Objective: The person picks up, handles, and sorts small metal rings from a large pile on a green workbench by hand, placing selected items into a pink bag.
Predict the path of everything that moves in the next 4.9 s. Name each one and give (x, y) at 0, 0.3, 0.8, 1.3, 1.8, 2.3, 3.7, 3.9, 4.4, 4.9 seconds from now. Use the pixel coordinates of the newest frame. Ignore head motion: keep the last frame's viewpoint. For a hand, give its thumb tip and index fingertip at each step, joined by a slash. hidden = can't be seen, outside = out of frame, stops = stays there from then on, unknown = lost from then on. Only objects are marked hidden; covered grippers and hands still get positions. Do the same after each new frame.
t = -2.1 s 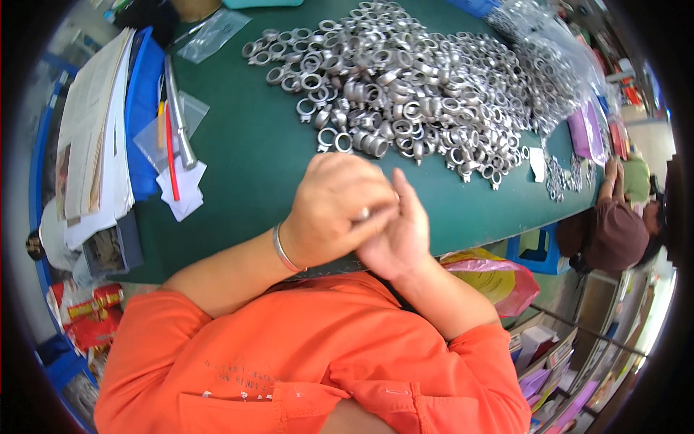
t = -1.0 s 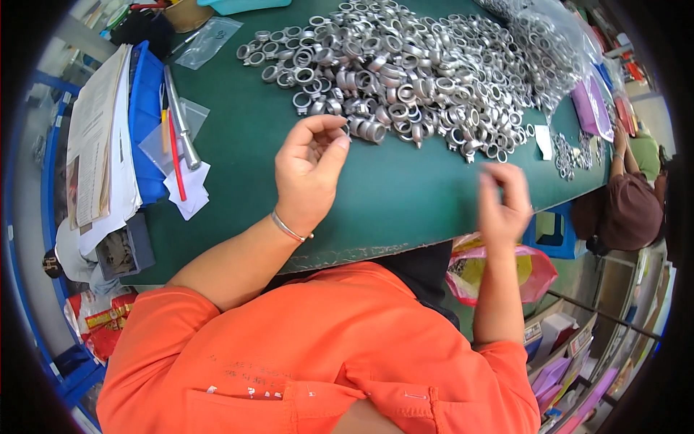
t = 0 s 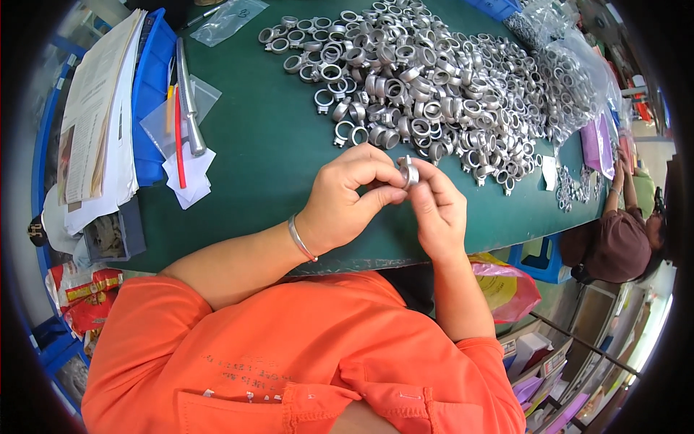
silver ring: (409, 173) (418, 181) (368, 185) (366, 173) (370, 190) (372, 197) hidden hidden hidden hidden
silver ring: hidden hidden hidden (410, 170) (418, 184) hidden hidden hidden hidden hidden
silver ring: hidden hidden hidden hidden hidden (438, 155) (415, 182) stops
bunch of silver rings: hidden hidden hidden hidden hidden hidden (368, 183) (368, 178) (366, 178) (374, 202)
left hand: (396, 190)/(399, 184) (399, 195)/(403, 184) (377, 149)/(398, 164) (393, 169)/(398, 171) (405, 197)/(406, 188) (391, 166)/(397, 176) (401, 185)/(404, 178) (402, 180)/(404, 174) (397, 178)/(403, 178) (391, 168)/(400, 184)
right hand: (411, 184)/(407, 161) (411, 196)/(422, 165) (390, 196)/(399, 178) (406, 185)/(414, 181) (428, 183)/(418, 168) (419, 141)/(428, 135) (411, 196)/(411, 172) (410, 196)/(412, 169) (411, 192)/(431, 182) (427, 187)/(419, 185)

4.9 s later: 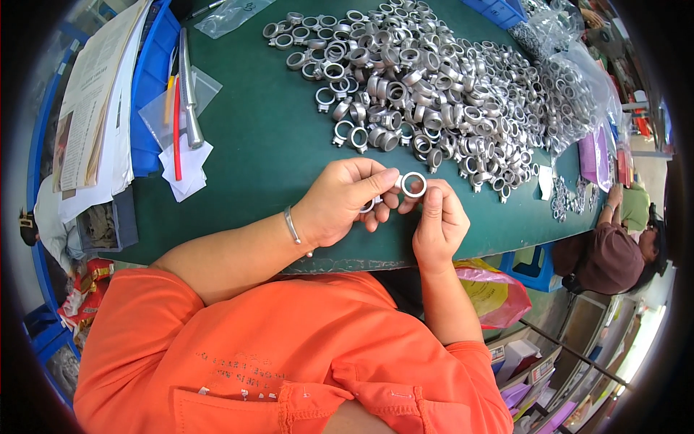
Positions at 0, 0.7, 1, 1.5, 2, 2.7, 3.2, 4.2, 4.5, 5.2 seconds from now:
silver ring: (413, 184) (370, 175) (369, 187) (370, 191) hidden hidden hidden hidden hidden hidden
silver ring: (434, 158) (432, 163) (411, 180) (420, 189) (385, 194) (368, 189) (370, 196) hidden hidden hidden
dark tarnished ring: hidden hidden hidden hidden hidden (410, 183) (415, 193) (413, 193) (406, 186) (384, 169)
silver ring: hidden hidden hidden hidden hidden (423, 150) (423, 150) (423, 150) (423, 150) (408, 184)
bunch of silver rings: (370, 203) (366, 203) (368, 189) (370, 192) (366, 203) (368, 190) (370, 197) (370, 218) (370, 213) (360, 195)
left hand: (389, 169)/(397, 186) (388, 166)/(395, 176) (400, 197)/(403, 189) (403, 200)/(404, 190) (388, 168)/(401, 177) (400, 198)/(398, 194) (402, 202)/(406, 192) (395, 182)/(405, 193) (387, 170)/(408, 184) (369, 145)/(385, 159)
right hand: (424, 190)/(416, 188) (425, 175)/(434, 168) (418, 194)/(420, 184) (405, 203)/(424, 180) (409, 195)/(415, 189) (415, 190)/(418, 186) (425, 191)/(418, 174) (404, 210)/(442, 174) (428, 168)/(432, 155) (401, 201)/(419, 169)

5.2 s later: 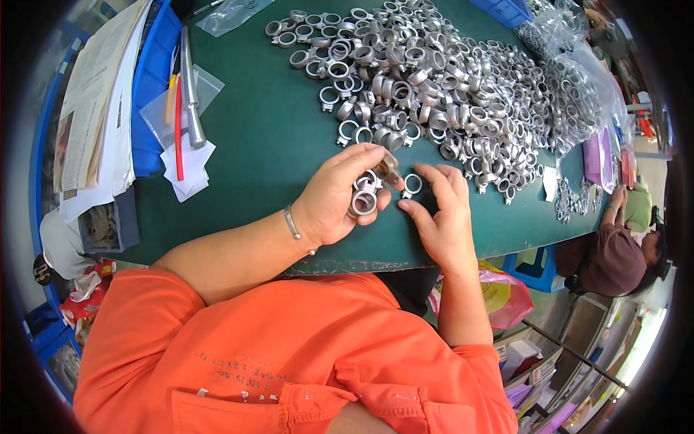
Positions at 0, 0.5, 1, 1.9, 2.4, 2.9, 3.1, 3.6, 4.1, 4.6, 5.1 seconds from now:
dark tarnished ring: (388, 169) (383, 186) (386, 191) (380, 180) (389, 196) (390, 189) (389, 193) (390, 190) (390, 187) (418, 187) (441, 171)
dark tarnished ring: hidden hidden hidden hidden (435, 161) (430, 160) (428, 160) (413, 184) (404, 191) (426, 198) (450, 182)
bunch of silver rings: (364, 195) (373, 214) (372, 208) (366, 208) (369, 218) (370, 211) (370, 211) (370, 215) (368, 217) (370, 213) (369, 207)
left hand: (374, 145)/(390, 159) (404, 187)/(404, 193) (408, 201)/(407, 198) (372, 144)/(415, 166) (383, 156)/(416, 183) (383, 172)/(415, 172) (391, 160)/(415, 172) (399, 164)/(420, 178) (378, 149)/(413, 185) (392, 168)/(407, 178) (388, 173)/(394, 181)
right hand: (405, 201)/(423, 169) (424, 197)/(438, 185) (431, 189)/(431, 176) (423, 174)/(425, 161) (400, 204)/(405, 198) (424, 150)/(427, 147) (435, 172)/(437, 164) (410, 198)/(435, 181) (388, 204)/(414, 166) (411, 205)/(430, 177) (487, 170)/(447, 151)

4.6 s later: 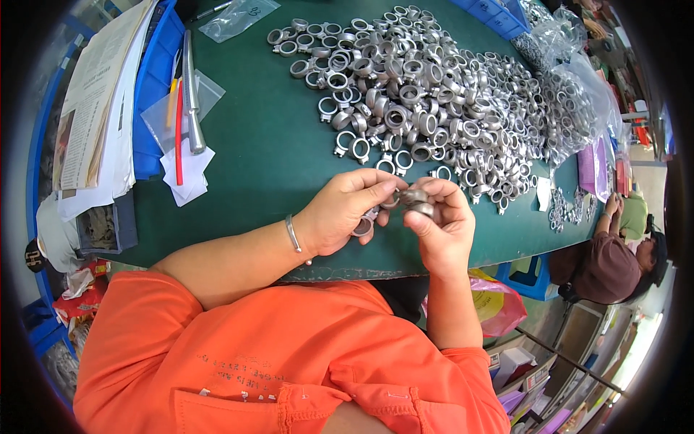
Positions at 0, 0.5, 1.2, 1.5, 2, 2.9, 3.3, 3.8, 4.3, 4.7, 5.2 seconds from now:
dark tarnished ring: (413, 197) (436, 182) (488, 195) (503, 199) (521, 205) (516, 229) (518, 216) stops
dark tarnished ring: (421, 208) (444, 193) (487, 212) (499, 218) (514, 226) (523, 240) (520, 234) (515, 225) stops
silver ring: (416, 191) (416, 191) (416, 191) (416, 191) (416, 191) (416, 191) (416, 191) (415, 197) (413, 214) (429, 209) (410, 221)
bunch of silver rings: (365, 222) (365, 217) (346, 215) (352, 215) (352, 211) (350, 211) (351, 216) (363, 223) (373, 216) (368, 206) (360, 234)
left hand: (388, 178)/(403, 188) (384, 183)/(389, 191) (371, 191)/(371, 187) (372, 189)/(379, 189) (363, 194)/(373, 186) (362, 191)/(374, 185) (365, 194)/(375, 194) (399, 206)/(398, 207) (399, 222)/(399, 214) (399, 212)/(397, 215) (398, 206)/(400, 217)
right hand: (406, 215)/(425, 188) (480, 181)/(441, 162) (510, 197)/(506, 198) (519, 212)/(518, 207) (524, 226)/(530, 214) (515, 239)/(520, 233) (521, 226)/(529, 224) (414, 211)/(418, 210) (428, 207)/(420, 197) (432, 225)/(444, 192) (401, 227)/(426, 215)

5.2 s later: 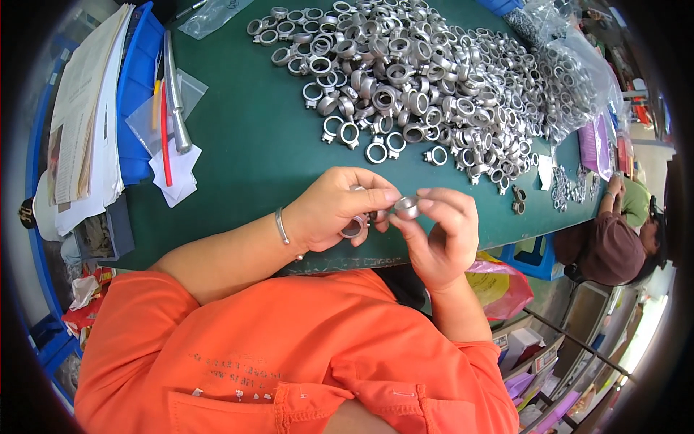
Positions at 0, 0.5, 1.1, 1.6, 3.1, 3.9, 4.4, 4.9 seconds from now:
silver ring: (406, 207) (415, 200) (365, 173) (368, 186) (369, 187) hidden hidden hidden
silver ring: (437, 156) (437, 156) (436, 160) (411, 191) (407, 191) (362, 174) (373, 191) (375, 194)
silver ring: hidden hidden hidden hidden hidden (429, 147) (406, 190) (406, 190)
bunch of silver rings: (355, 222) (354, 210) (357, 206) (367, 196) (368, 214) (362, 200) (369, 193) (370, 196)
left hand: (393, 192)/(395, 203) (393, 187)/(391, 190) (384, 168)/(380, 187) (396, 198)/(397, 195) (394, 187)/(392, 198) (386, 177)/(384, 179) (394, 204)/(393, 195) (393, 201)/(395, 195)
right hand: (397, 214)/(422, 201) (408, 215)/(434, 198) (441, 170)/(444, 163) (404, 203)/(413, 192) (399, 206)/(413, 176) (429, 147)/(435, 131) (411, 188)/(417, 165) (415, 184)/(399, 177)

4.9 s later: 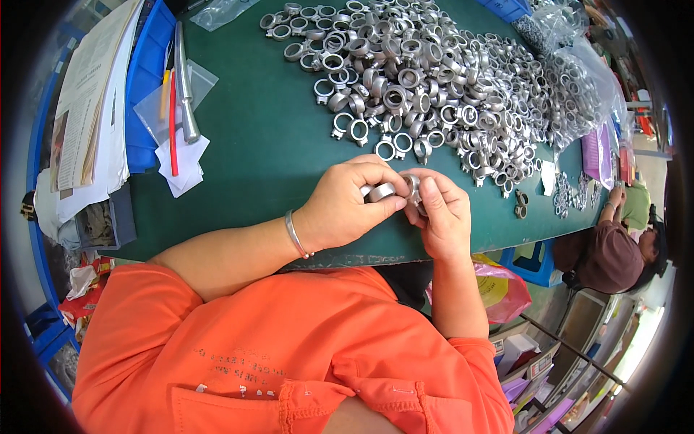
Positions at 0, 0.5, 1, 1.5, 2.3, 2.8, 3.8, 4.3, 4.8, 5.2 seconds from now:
dark tarnished ring: (522, 199) (522, 199) (522, 199) (522, 199) (518, 193) (558, 187) (550, 104) hidden hidden hidden
dark tarnished ring: (520, 210) (520, 210) (520, 210) (520, 210) (518, 204) (556, 201) (551, 114) hidden hidden hidden
bunch of silver rings: (376, 193) (378, 190) (482, 224) (454, 285) hidden hidden hidden hidden hidden hidden
cluster of silver rings: hidden (294, 29) (294, 29) (294, 29) (337, 57) (335, 84) (334, 86) (335, 85) (344, 90) (375, 122)
silver ring: hidden hidden hidden hidden hidden hidden hidden hidden (481, 85) (464, 115)
left hand: (399, 199)/(401, 193) (389, 171)/(387, 165) (383, 179)/(390, 174) (365, 165)/(371, 162) (347, 65)/(339, 41) (344, 95)/(336, 69) (334, 97)/(332, 69) (334, 97)/(334, 70) (345, 102)/(341, 81) (383, 126)/(381, 98)
right hand: (421, 183)/(405, 175) (423, 172)/(387, 156) (508, 208)/(498, 191) (485, 290)/(478, 286) (513, 201)/(526, 189) (568, 189)/(559, 188) (580, 104)/(551, 85) unknown

